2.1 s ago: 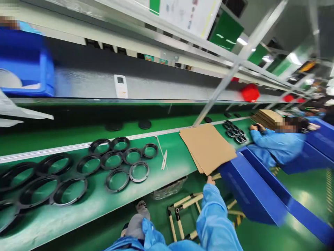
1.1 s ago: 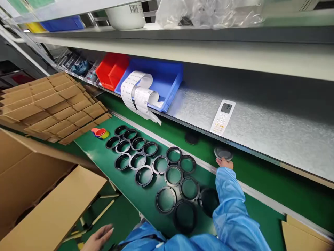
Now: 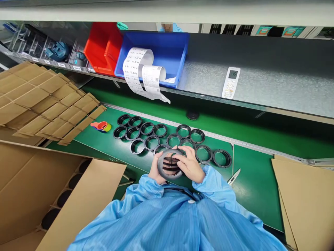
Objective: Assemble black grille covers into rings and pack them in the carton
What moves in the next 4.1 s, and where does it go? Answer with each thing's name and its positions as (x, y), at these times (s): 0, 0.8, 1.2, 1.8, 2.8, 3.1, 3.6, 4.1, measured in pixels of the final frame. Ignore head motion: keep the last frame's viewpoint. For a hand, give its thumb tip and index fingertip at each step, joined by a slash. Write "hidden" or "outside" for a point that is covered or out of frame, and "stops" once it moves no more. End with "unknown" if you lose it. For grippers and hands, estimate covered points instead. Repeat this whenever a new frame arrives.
black round grille cover: (171, 165) (164, 174) (170, 178) (173, 182) (176, 180) (176, 181) (177, 179) (180, 178)
left hand: (164, 152)/(176, 150) (156, 158)/(170, 157) (159, 161)/(172, 166) (165, 162)/(178, 170) (165, 165)/(177, 167) (166, 164)/(179, 166) (165, 162)/(179, 166) (168, 162)/(182, 165)
right hand: (178, 162)/(172, 158) (181, 163)/(167, 166) (188, 167)/(172, 169) (192, 172)/(174, 173) (194, 168)/(178, 171) (192, 167)/(178, 170) (192, 165)/(178, 168) (195, 166)/(181, 168)

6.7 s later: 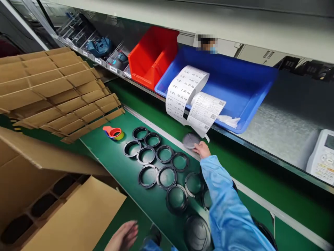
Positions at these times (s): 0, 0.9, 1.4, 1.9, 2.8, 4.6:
black round grille cover: (191, 142) outside outside outside (177, 213) outside
right hand: (192, 143)/(197, 147) outside outside outside (168, 236)/(178, 197) unknown

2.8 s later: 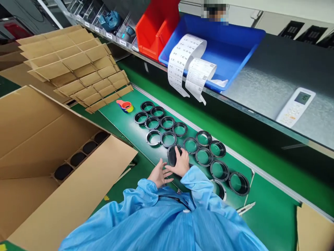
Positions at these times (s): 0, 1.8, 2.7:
black round grille cover: (173, 155) (36, 176) (81, 170)
left hand: (163, 160)/(170, 164) (41, 177)/(41, 186) (83, 174)/(80, 171)

